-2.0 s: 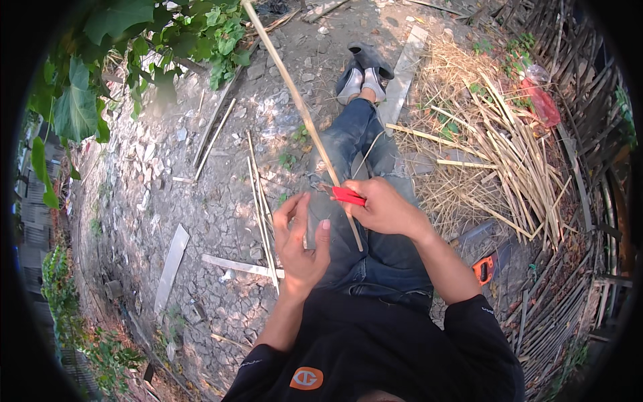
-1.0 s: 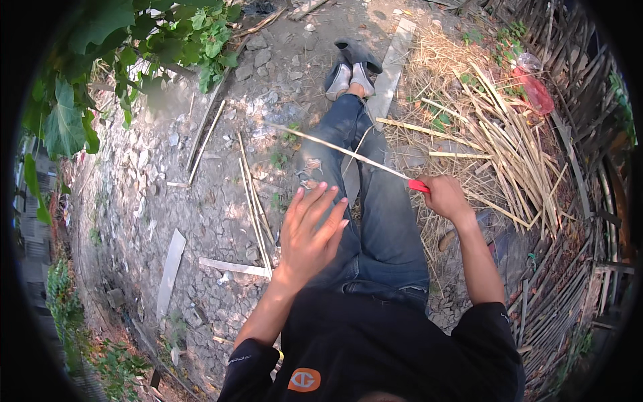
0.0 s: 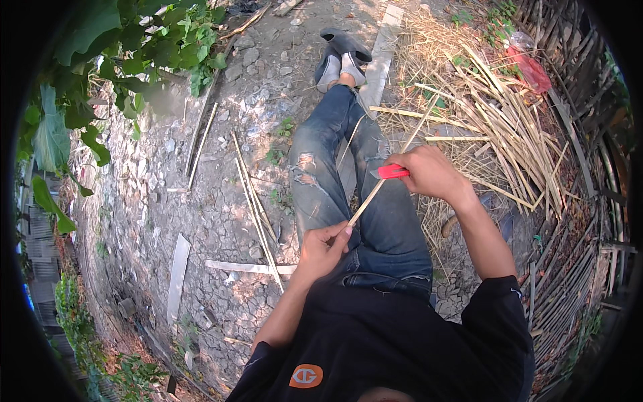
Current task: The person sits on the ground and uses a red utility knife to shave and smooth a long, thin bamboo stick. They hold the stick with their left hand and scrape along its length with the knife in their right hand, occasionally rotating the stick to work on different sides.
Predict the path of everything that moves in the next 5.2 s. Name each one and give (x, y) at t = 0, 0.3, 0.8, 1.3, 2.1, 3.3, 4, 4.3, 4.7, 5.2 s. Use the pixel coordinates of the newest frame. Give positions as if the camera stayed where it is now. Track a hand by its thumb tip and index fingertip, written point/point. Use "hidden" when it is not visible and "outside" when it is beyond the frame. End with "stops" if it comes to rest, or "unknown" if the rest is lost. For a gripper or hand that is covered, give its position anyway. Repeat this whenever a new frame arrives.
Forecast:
long thin bamboo stick: (383, 181) (355, 163) (341, 162) (327, 166) (321, 217) (311, 197) (356, 180) (364, 170) (333, 169) (323, 197)
red utility knife: (395, 172) (390, 159) (347, 199) (384, 168) (466, 109) (463, 101) (389, 132) (403, 119) (340, 208) (380, 139)
left hand: (349, 230)/(350, 221) (332, 223)/(334, 212) (323, 217)/(320, 206) (309, 229)/(309, 216) (284, 276)/(287, 265) (282, 261)/(294, 256) (334, 227)/(343, 227) (332, 224)/(342, 218) (320, 216)/(325, 206) (308, 234)/(316, 225)
right hand: (404, 173)/(389, 165) (380, 170)/(391, 158) (341, 198)/(362, 196) (372, 173)/(390, 176) (462, 105)/(460, 124) (457, 95)/(455, 119) (366, 131)/(363, 151) (375, 119)/(372, 138) (333, 216)/(354, 214) (372, 137)/(382, 146)

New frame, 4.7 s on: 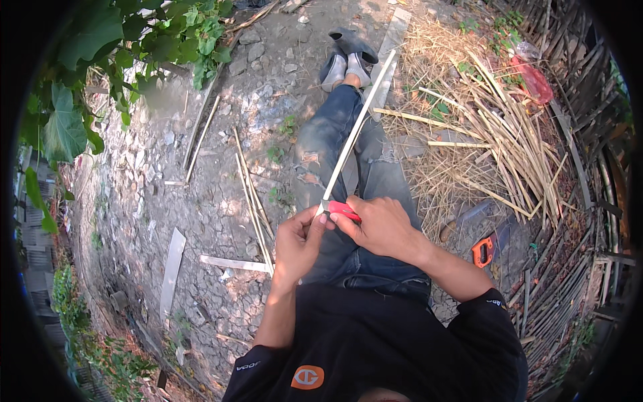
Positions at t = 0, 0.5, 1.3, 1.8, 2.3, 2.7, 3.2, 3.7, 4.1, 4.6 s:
long thin bamboo stick: (338, 170) (326, 198) (338, 193) (326, 185) (315, 218) (318, 210) (321, 195) (309, 227) (334, 197) (327, 192)
red utility knife: (344, 210) (385, 142) (364, 171) (398, 151) (407, 120) (397, 140) (337, 200) (424, 118) (376, 144) (364, 162)
left hand: (323, 218)/(328, 207) (310, 235)/(318, 226) (329, 217)/(329, 212) (313, 218)/(310, 212) (308, 230)/(306, 228) (312, 228)/(308, 219) (319, 212)/(320, 197) (306, 241)/(311, 229) (322, 231)/(330, 218) (312, 231)/(313, 221)
right hand: (336, 217)/(358, 216) (378, 140)/(387, 149) (350, 165)/(356, 182) (383, 149)/(394, 157) (399, 117)/(404, 137) (377, 136)/(376, 143) (323, 209)/(347, 204) (409, 111)/(413, 128) (347, 153)/(352, 165) (353, 164)/(371, 173)

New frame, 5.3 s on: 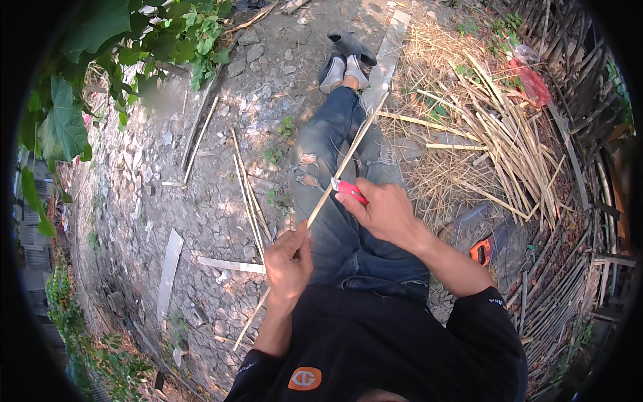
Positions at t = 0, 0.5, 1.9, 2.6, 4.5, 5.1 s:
long thin bamboo stick: (315, 212) (306, 219) (306, 233) (316, 214) (359, 173) (351, 160)
red utility knife: (352, 192) (378, 163) (436, 110) (428, 124) (411, 133) (385, 142)
left hand: (307, 235)/(306, 223) (296, 245)/(297, 235) (293, 255)/(291, 242) (303, 243)/(300, 232) (309, 242)/(314, 234) (306, 235)/(312, 229)
right hand: (340, 199)/(363, 197) (365, 167)/(382, 172) (430, 106)/(431, 129) (403, 118)/(408, 109) (381, 119)/(380, 121) (359, 140)/(364, 139)

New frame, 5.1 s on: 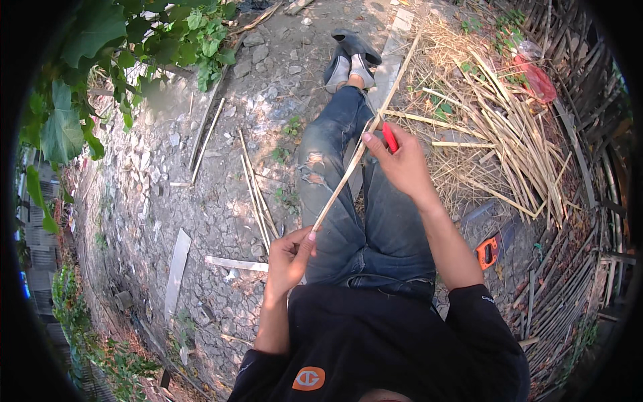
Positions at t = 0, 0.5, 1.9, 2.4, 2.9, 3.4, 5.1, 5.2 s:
long thin bamboo stick: (357, 158) (333, 146) (338, 177) (312, 183) (296, 163) (294, 160) (351, 164) (362, 166)
red utility knife: (390, 140) (335, 203) (349, 187) (463, 158) (436, 364) (502, 331) (392, 143) (390, 143)
left hand: (312, 233)/(318, 227) (307, 222)/(323, 228) (312, 245)/(327, 260) (295, 257)/(312, 265) (288, 241)/(304, 248) (284, 236)/(303, 243) (311, 251)/(326, 266) (314, 253)/(329, 269)
right hand: (364, 138)/(369, 137) (330, 202)/(346, 196) (340, 201)/(355, 193) (451, 182)/(455, 181) (448, 385)/(435, 384) (521, 355)/(462, 368) (359, 143)/(358, 126) (358, 141)/(355, 127)

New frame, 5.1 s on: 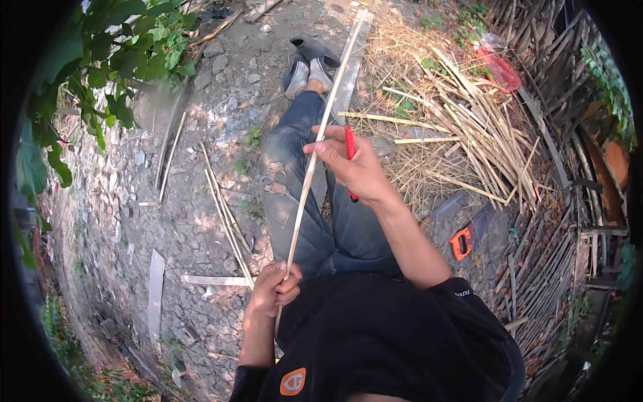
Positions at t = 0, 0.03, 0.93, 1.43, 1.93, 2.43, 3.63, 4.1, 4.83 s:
long thin bamboo stick: (310, 171) (321, 172) (292, 197) stops
red utility knife: (350, 147) (347, 146) (311, 193) (309, 195) (313, 207) (315, 205) (310, 200) (320, 196) (304, 232)
left hand: (280, 262)/(297, 276) (283, 264)/(300, 278) (273, 241)/(270, 238) (275, 239)/(275, 239) (274, 238)/(274, 237) (276, 237)/(275, 237) (275, 234)/(275, 241) (277, 234)/(275, 233) (277, 232)/(275, 230)
right hand: (316, 149)/(315, 132) (315, 147)/(312, 133) (305, 191)/(310, 198) (303, 191)/(308, 200) (304, 192)/(314, 213) (302, 193)/(311, 209) (301, 195)/(308, 206) (307, 189)/(312, 202) (290, 228)/(302, 227)

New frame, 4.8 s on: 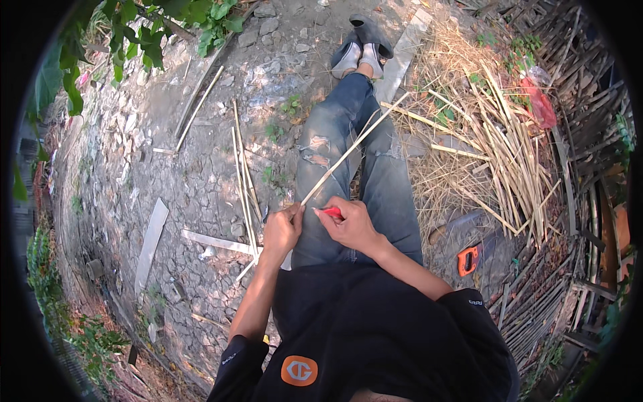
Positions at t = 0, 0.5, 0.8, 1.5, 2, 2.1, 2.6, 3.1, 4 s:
red utility knife: (334, 213) (347, 173) (345, 176) (354, 174) (344, 176) (335, 190) (348, 168) (345, 175) (349, 173)
left hand: (301, 207)/(298, 204) (299, 213)/(297, 211) (300, 211)/(296, 219) (301, 209)/(296, 218) (300, 213)/(299, 211) stops
right hand: (320, 207)/(333, 208) (345, 168)/(346, 181) (341, 170)/(344, 187) (344, 170)/(343, 179) (333, 176)/(340, 174) (324, 189)/(335, 191) (347, 162)/(350, 178) (344, 169)/(346, 185) (332, 176)/(338, 180)

